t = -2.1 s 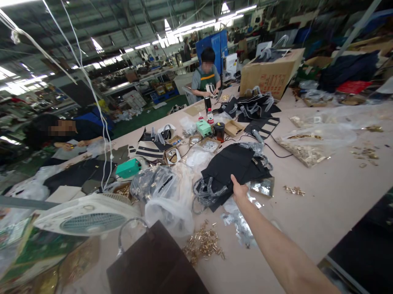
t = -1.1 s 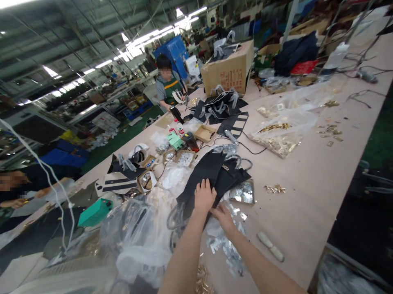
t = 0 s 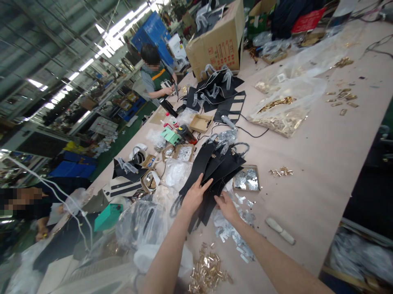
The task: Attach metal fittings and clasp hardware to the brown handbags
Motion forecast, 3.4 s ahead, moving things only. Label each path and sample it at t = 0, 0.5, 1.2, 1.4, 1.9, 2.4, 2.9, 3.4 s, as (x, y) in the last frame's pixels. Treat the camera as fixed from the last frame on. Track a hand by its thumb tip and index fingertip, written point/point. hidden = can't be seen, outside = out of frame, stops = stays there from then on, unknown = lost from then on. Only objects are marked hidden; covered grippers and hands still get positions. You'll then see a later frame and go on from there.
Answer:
stack of black handbag panels: (212, 173) (212, 175) (207, 176) stops
left hand: (200, 191)/(211, 179) (199, 186)/(203, 174) (192, 192)/(195, 178) (191, 194)/(194, 179) (196, 194)/(194, 179) (187, 190)/(192, 177) (191, 195)/(200, 183) (195, 196)/(204, 184)
right hand: (214, 196)/(215, 194) (216, 197)/(216, 195) (205, 195)/(205, 195) stops

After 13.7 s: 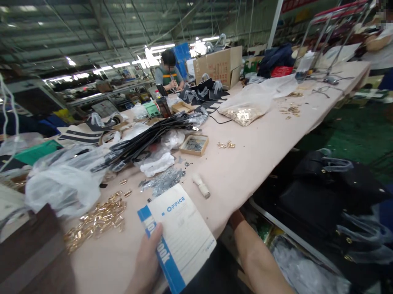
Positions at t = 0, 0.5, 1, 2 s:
blue and white notebook: (177, 237) (172, 229) (154, 265) (124, 280)
left hand: (163, 223)/(168, 218) (153, 225)/(169, 218) (125, 254)/(143, 227) outside

